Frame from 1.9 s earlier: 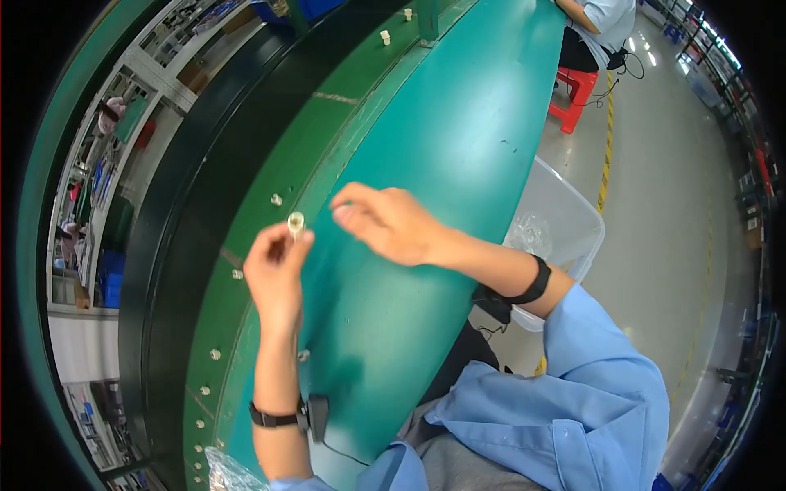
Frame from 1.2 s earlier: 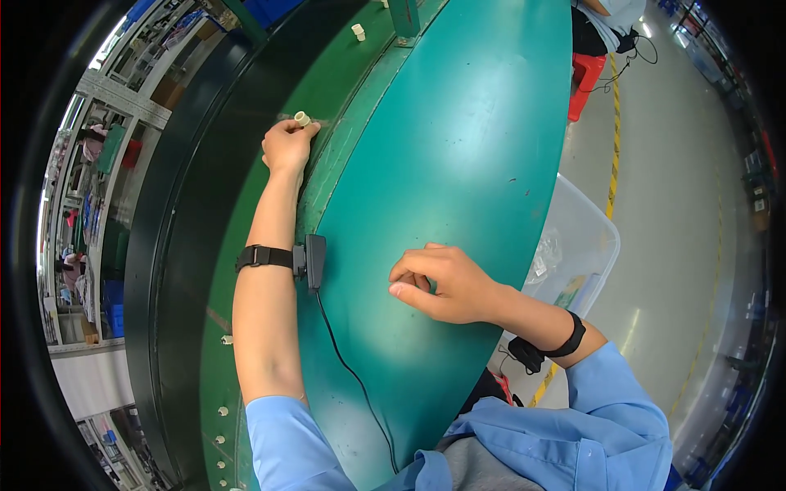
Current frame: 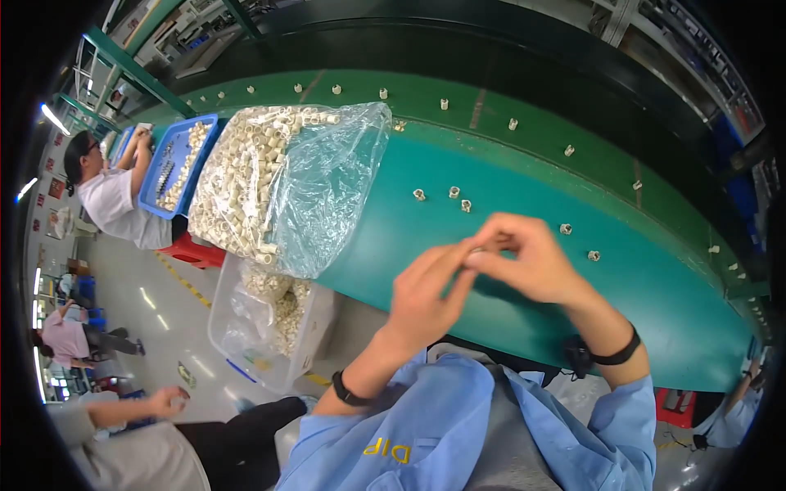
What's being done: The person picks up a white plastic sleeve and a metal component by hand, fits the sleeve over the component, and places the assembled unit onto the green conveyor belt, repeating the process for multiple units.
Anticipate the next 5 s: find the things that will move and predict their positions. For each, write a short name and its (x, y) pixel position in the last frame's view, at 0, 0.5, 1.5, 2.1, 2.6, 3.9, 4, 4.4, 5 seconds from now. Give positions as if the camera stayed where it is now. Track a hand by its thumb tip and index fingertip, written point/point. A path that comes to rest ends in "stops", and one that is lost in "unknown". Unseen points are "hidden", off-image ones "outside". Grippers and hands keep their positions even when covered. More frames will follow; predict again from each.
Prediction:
metal socket component: (476, 250) (298, 302) (524, 274) (609, 300) (661, 316) (715, 257) stops
white plastic sleeve: hidden hidden (577, 277) (666, 300) (678, 318) (719, 254) stops
metal socket component: (637, 185) (637, 185) (637, 185) (637, 185) (637, 185) (637, 185) (637, 185) (670, 206) (488, 266)
left hand: (469, 267)/(471, 241) (312, 309)/(300, 298) (498, 275)/(508, 259) (570, 297)/(587, 286) (612, 311)/(628, 302) (695, 224)/(696, 213) (691, 203)/(692, 189) (659, 202)/(656, 189) (493, 277)/(492, 256)
right hand: (473, 258)/(475, 255) (297, 250)/(286, 238) (538, 289)/(538, 272) (605, 312)/(612, 302) (635, 323)/(647, 311) (668, 331)/(675, 322) (668, 332)/(675, 323) (669, 332)/(672, 324) (608, 278)/(602, 269)

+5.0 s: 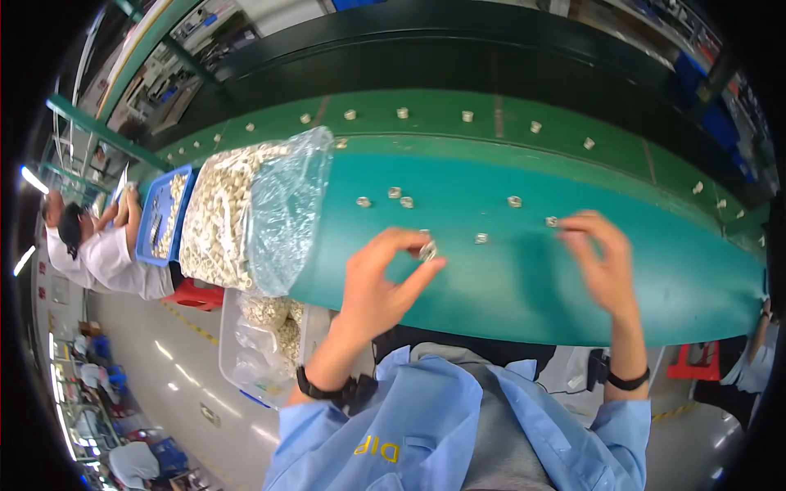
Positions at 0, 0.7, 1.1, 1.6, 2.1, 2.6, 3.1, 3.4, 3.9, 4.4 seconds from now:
metal socket component: (427, 252) (290, 318) (307, 292) (462, 275) (586, 226) (652, 196) (684, 180) (686, 188) (701, 196) (701, 196)
white plastic sleeve: hidden hidden (298, 256) (488, 264) (560, 269) (582, 242) (692, 180) (692, 187) (705, 193) (705, 193)
metal socket component: (588, 144) (588, 144) (588, 144) (588, 144) (588, 144) (588, 144) (588, 144) (588, 144) (588, 144) (525, 177)
left hand: (436, 262)/(429, 241) (291, 320)/(281, 309) (310, 292)/(296, 277) (462, 267)/(467, 253) (529, 266)/(536, 260) (554, 249)/(559, 235) (679, 185)/(674, 179) (682, 192)/(677, 182) (633, 160)/(628, 143) (612, 195)/(612, 189)
right hand: (569, 242)/(561, 234) (268, 256)/(262, 244) (314, 267)/(307, 254) (479, 272)/(486, 274) (544, 267)/(557, 281) (572, 243)/(575, 250) (655, 282)/(647, 280) (651, 292)/(649, 290) (650, 293)/(648, 290) (662, 285)/(654, 286)

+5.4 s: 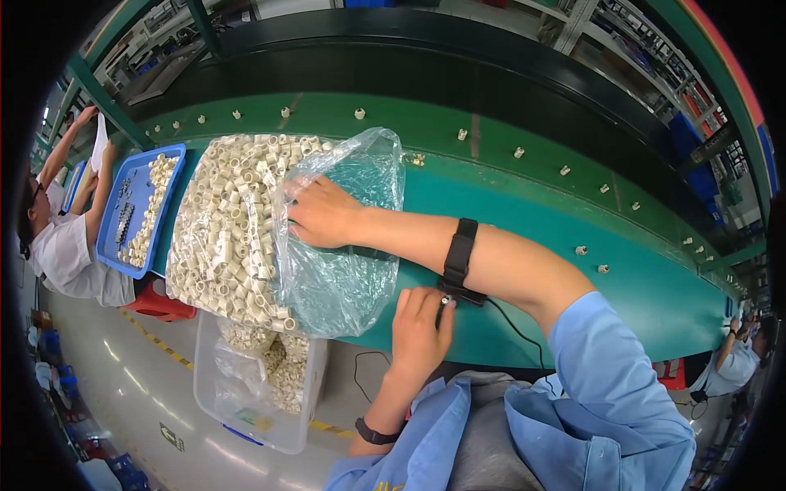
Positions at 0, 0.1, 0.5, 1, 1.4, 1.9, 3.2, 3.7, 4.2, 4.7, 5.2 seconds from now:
metal socket component: (445, 300) (453, 301) (430, 318) (407, 320) (538, 309) (619, 328) (683, 251) (678, 239) (691, 249) stops
white plastic sleeve: hidden hidden hidden (425, 254) (603, 305) (651, 318) (693, 255) (684, 239) (692, 247) stops
metal socket component: (636, 205) (636, 205) (636, 205) (636, 205) (636, 205) (636, 205) (636, 205) (635, 206) (634, 206) (668, 260) (418, 355)
left hand: (450, 307)/(445, 295) (451, 308)/(447, 295) (435, 323)/(428, 310) (420, 322)/(409, 303) (523, 307)/(540, 286) (601, 321)/(620, 311) (670, 251)/(666, 244) (668, 236)/(664, 226) (646, 210)/(644, 198) (666, 262)/(668, 255) (456, 365)/(446, 343)
right hand: (298, 228)/(289, 209) (292, 228)/(288, 215) (287, 225)/(284, 214) (410, 244)/(397, 247) (577, 313)/(576, 294) (627, 325)/(628, 313) (662, 312)/(656, 304) (659, 323)/(660, 317) (658, 325)/(657, 320) (665, 319)/(659, 318) (403, 275)/(387, 267)

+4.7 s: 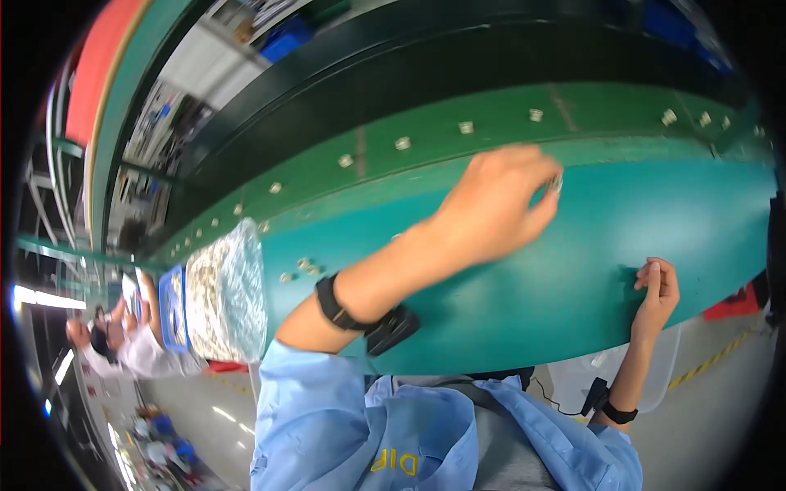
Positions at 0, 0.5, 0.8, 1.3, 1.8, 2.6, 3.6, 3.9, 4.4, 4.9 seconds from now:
metal socket component: (555, 184) (259, 373) (264, 387) (270, 384) (269, 375) (281, 350) (398, 328) (440, 320) (569, 237) (638, 103)
white plastic sleeve: hidden hidden hidden hidden hidden (282, 343) (410, 328) (450, 320) (584, 236) (644, 100)
left hand: (545, 192)/(549, 176) (263, 376)/(251, 363) (263, 388)/(256, 378) (268, 384)/(264, 376) (270, 377)/(264, 367) (292, 346)/(273, 338) (403, 323)/(403, 307) (444, 317)/(447, 303) (569, 242)/(573, 228) (643, 108)/(634, 100)
right hand: (652, 262)/(643, 260) (266, 317)/(265, 312) (237, 294)/(231, 289) (235, 283)/(231, 279) (247, 294)/(248, 290) (271, 353)/(282, 348) (395, 336)/(411, 331) (445, 310)/(460, 309) (608, 254)/(606, 240) (639, 259)/(643, 254)

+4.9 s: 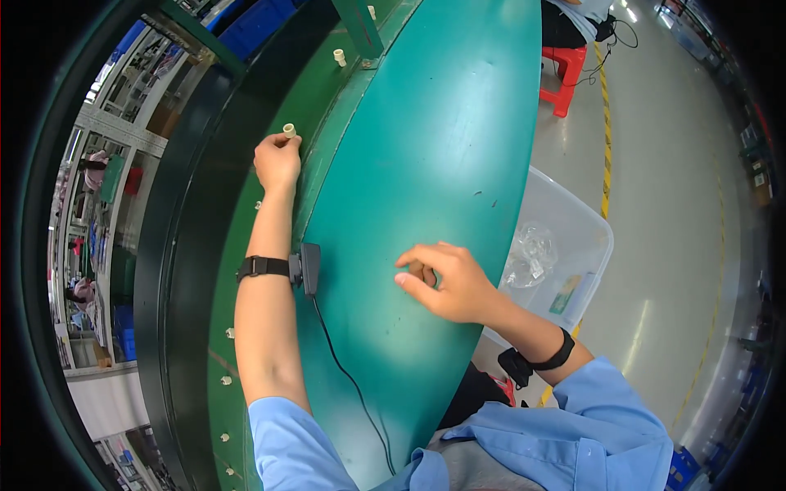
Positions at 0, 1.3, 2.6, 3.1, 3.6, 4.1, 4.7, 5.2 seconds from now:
metal socket component: (290, 136) (343, 65) stops
white plastic sleeve: (289, 129) (341, 56) stops
metal socket component: hidden (283, 487) outside outside outside (295, 448) (236, 230) (287, 159)
white plastic sleeve: hidden hidden outside outside outside (290, 445) (234, 217) (285, 149)
metal socket component: (258, 205) (258, 205) (258, 205) (258, 205) (258, 205) (258, 205) (283, 162) (348, 161)
left hand: (295, 136)/(287, 138) (292, 490)/(278, 481) outside outside outside (303, 442)/(287, 433) (247, 229)/(241, 221) (292, 158)/(285, 158)
right hand: (402, 280)/(403, 267) (364, 307)/(360, 301) outside outside outside (301, 458)/(283, 448) (278, 171)/(278, 153) (343, 168)/(348, 157)

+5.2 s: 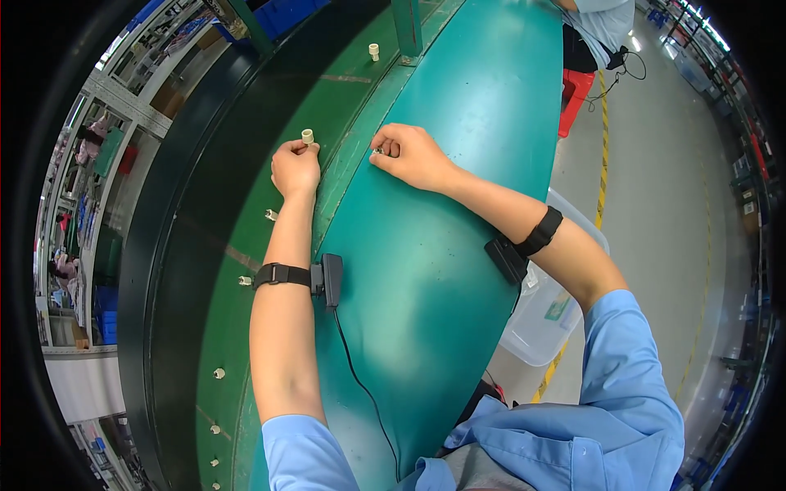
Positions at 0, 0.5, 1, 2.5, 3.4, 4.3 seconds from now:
metal socket component: (309, 145) (335, 106) stops
white plastic sleeve: (307, 135) (330, 99) stops
metal socket component: (377, 152) (326, 414) outside outside outside (256, 162)
white plastic sleeve: hidden hidden hidden outside outside (250, 154)
left hand: (313, 145)/(305, 144) (319, 275)/(290, 247) outside outside outside (265, 168)/(262, 165)
right hand: (373, 158)/(376, 149) (305, 249)/(306, 236) outside outside outside (347, 178)/(338, 157)

